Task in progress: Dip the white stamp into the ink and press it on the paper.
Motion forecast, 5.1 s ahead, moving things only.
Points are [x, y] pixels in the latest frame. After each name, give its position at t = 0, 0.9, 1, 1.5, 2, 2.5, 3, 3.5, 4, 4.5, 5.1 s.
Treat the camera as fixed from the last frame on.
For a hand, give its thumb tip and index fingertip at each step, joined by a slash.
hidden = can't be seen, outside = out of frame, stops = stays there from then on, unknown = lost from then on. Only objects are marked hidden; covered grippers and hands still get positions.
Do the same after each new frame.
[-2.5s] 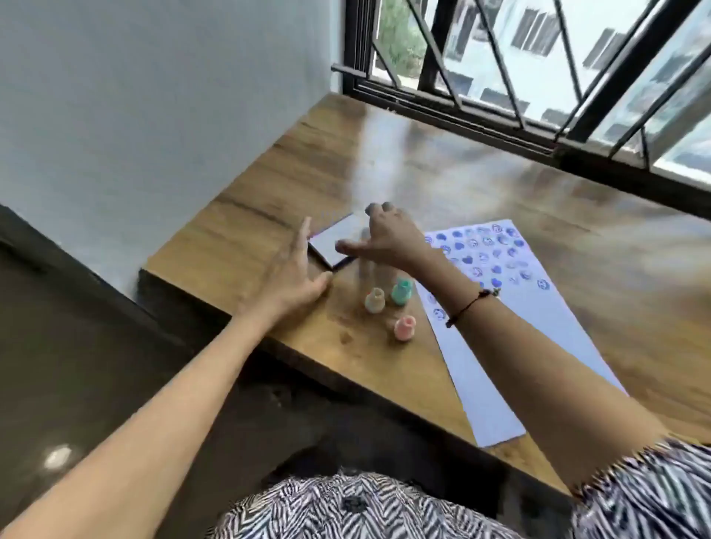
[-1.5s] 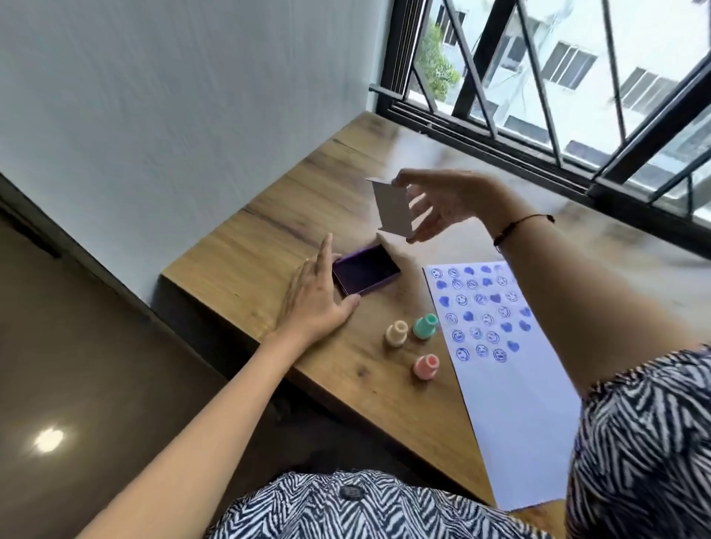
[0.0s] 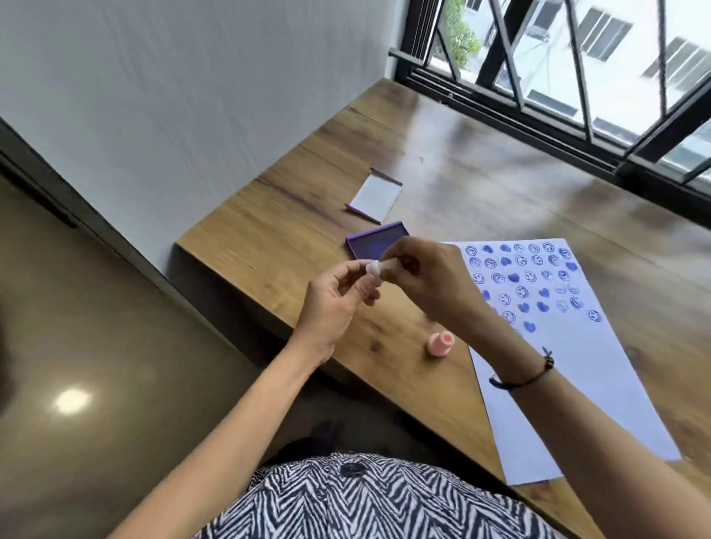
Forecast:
white stamp: [384, 268] [397, 230] [407, 218] [382, 241] [383, 234] [376, 223] [406, 213] [566, 312] [545, 321] [542, 321] [591, 329]
small white stamp cap: [372, 269] [369, 268] [368, 268] [366, 267] [367, 270] [372, 273] [372, 269] [561, 367] [553, 361] [556, 361] [558, 346]
left hand: [377, 274]/[380, 264] [353, 256]/[359, 258] [351, 261]/[353, 260] [374, 275]/[362, 258] [375, 275]/[361, 261] [378, 277]/[364, 263] [381, 276]/[368, 262] [565, 376]/[557, 350] [562, 368]/[549, 346] [570, 370]/[553, 342] [569, 352]/[558, 330]
right hand: [379, 263]/[383, 263] [402, 230]/[391, 224] [412, 214]/[406, 211] [384, 240]/[383, 238] [390, 228]/[388, 225] [388, 224]/[379, 218] [413, 208]/[409, 210] [572, 311]/[570, 308] [559, 314]/[554, 305] [559, 314]/[548, 304] [600, 327]/[599, 327]

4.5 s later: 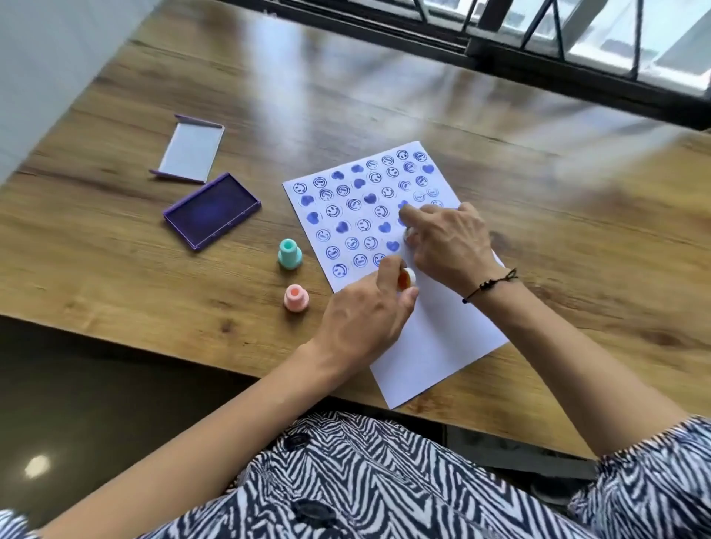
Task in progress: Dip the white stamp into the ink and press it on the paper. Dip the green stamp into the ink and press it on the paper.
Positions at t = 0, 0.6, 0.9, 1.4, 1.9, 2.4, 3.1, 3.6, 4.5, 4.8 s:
white stamp: [410, 235] [439, 230] [425, 237] [408, 230] [350, 182] [303, 142] stops
green stamp: [290, 253] [290, 253] [290, 253] [290, 253] [290, 253] [289, 254] [227, 241] [196, 207] [200, 205] [237, 187]
small white stamp cap: [408, 277] [403, 262] [399, 244] [392, 233] hidden hidden hidden hidden hidden hidden
small green stamp cap: hidden hidden hidden hidden hidden hidden [213, 249] [181, 248] stops
left hand: [420, 281]/[403, 258] [411, 265]/[401, 245] [409, 253]/[405, 241] [399, 235]/[396, 244] [240, 221]/[246, 212] [240, 253]/[246, 240] [213, 244]/[216, 238] [190, 251]/[177, 237] [196, 253]/[182, 235] [190, 252]/[174, 226]
right hand: [415, 224]/[405, 217] [435, 228]/[435, 228] [420, 241]/[425, 223] [397, 237]/[406, 232] [308, 134]/[295, 133] [287, 250]/[274, 237] [227, 241]/[215, 233] [197, 202]/[194, 205] [204, 205]/[199, 203] [236, 193]/[224, 188]

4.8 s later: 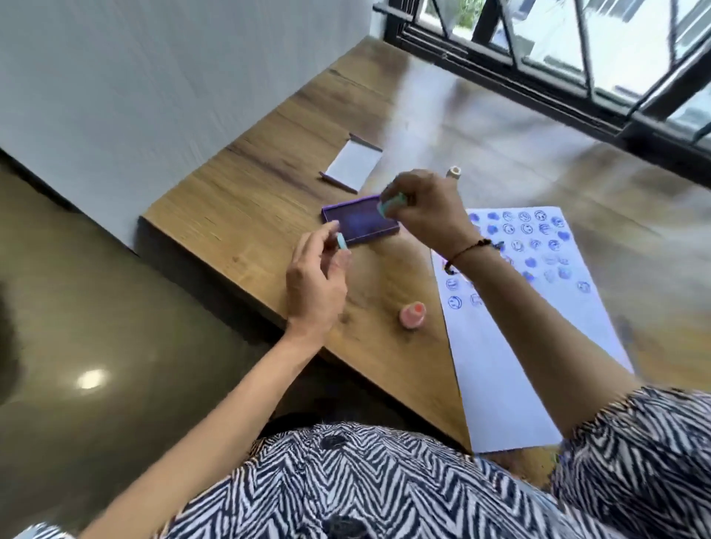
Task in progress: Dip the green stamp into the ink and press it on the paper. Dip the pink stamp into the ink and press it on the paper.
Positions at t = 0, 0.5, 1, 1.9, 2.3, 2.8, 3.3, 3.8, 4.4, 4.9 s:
green stamp: [392, 204] [578, 295] [567, 291] [559, 291] [650, 298] [572, 297] [522, 248] [482, 182] [480, 188] [480, 188]
pink stamp: [412, 316] [412, 316] [412, 316] [412, 316] [412, 316] [412, 316] [412, 316] [412, 316] [412, 316] [412, 265]
small green stamp cap: [341, 240] [542, 336] [529, 343] [529, 342] [530, 323] [546, 290] [509, 244] hidden hidden hidden
left hand: [344, 247]/[339, 222] [532, 340]/[547, 315] [510, 345]/[528, 328] [520, 345]/[532, 324] [530, 327]/[541, 312] [544, 293]/[559, 288] [515, 241]/[526, 246] [435, 239]/[450, 232] [394, 268]/[410, 253] [399, 260]/[412, 253]
right hand: [392, 210]/[383, 203] [580, 295]/[574, 282] [579, 291]/[566, 282] [569, 291]/[557, 285] [630, 296]/[650, 289] [563, 296]/[576, 289] [518, 249]/[519, 242] [489, 181]/[487, 167] [418, 292]/[426, 281] [410, 258]/[412, 258]

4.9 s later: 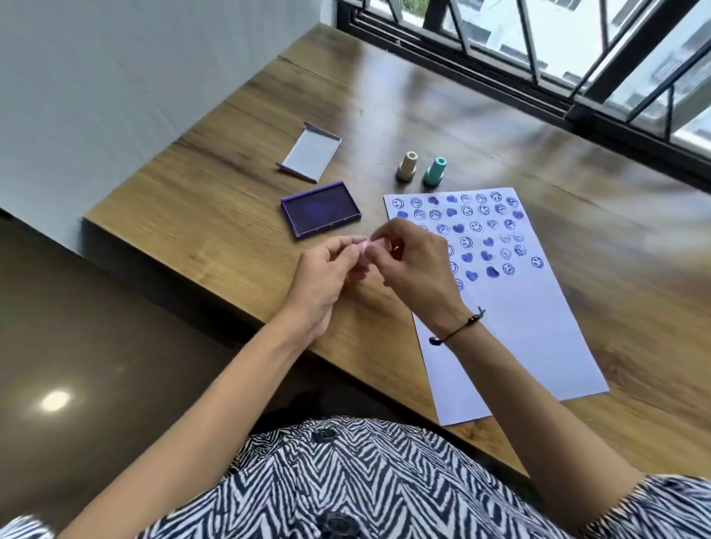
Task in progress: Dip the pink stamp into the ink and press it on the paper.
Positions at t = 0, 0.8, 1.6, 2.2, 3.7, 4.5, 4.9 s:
pink stamp: [372, 250] hidden hidden [545, 258] [521, 267] [554, 281] [516, 266]
small pink stamp cap: [362, 252] [315, 233] [321, 235] [496, 246] [489, 254] [529, 268] [506, 258]
left hand: [360, 246]/[371, 238] [318, 233]/[327, 233] [319, 232]/[328, 230] [495, 251]/[498, 240] [490, 260]/[491, 244] [525, 277]/[538, 264] [510, 260]/[517, 260]
right hand: [370, 243]/[372, 243] [321, 194]/[317, 192] [324, 204]/[320, 202] [547, 255]/[547, 251] [535, 270]/[525, 269] [559, 281]/[566, 276] [514, 258]/[525, 262]

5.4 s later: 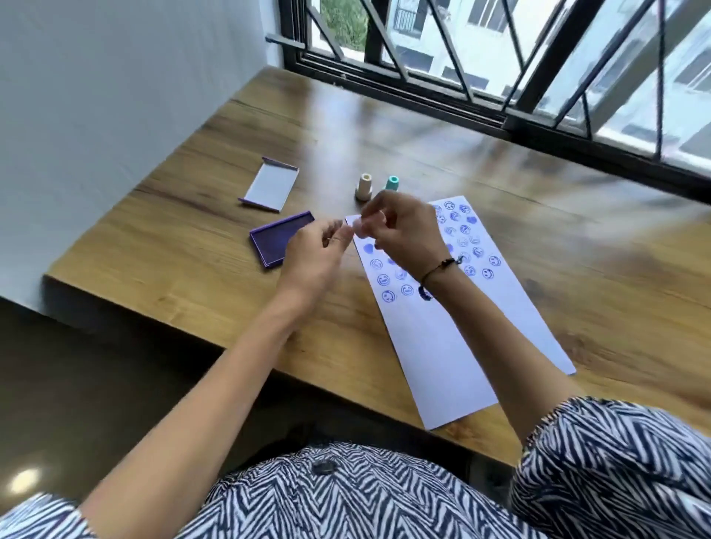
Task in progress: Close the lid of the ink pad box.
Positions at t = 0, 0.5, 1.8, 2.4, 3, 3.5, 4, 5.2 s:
gray ink pad lid: [270, 186] [270, 186] [290, 214] [288, 232] [295, 239] [302, 245] [298, 241] [296, 241]
pink stamp: [368, 226] hidden hidden hidden [328, 196] stops
left hand: [353, 223]/[354, 228] [285, 244]/[290, 240] [272, 271]/[262, 153] [264, 273]/[273, 170] [278, 280]/[286, 170] [275, 268]/[220, 194] [269, 265]/[217, 194] [281, 278]/[221, 200]
right hand: [374, 218]/[365, 220] [320, 181]/[319, 164] [271, 175]/[241, 227] [275, 216]/[295, 189] [264, 281]/[310, 210] [261, 266]/[316, 236] [263, 256]/[308, 239] [259, 261]/[300, 237]

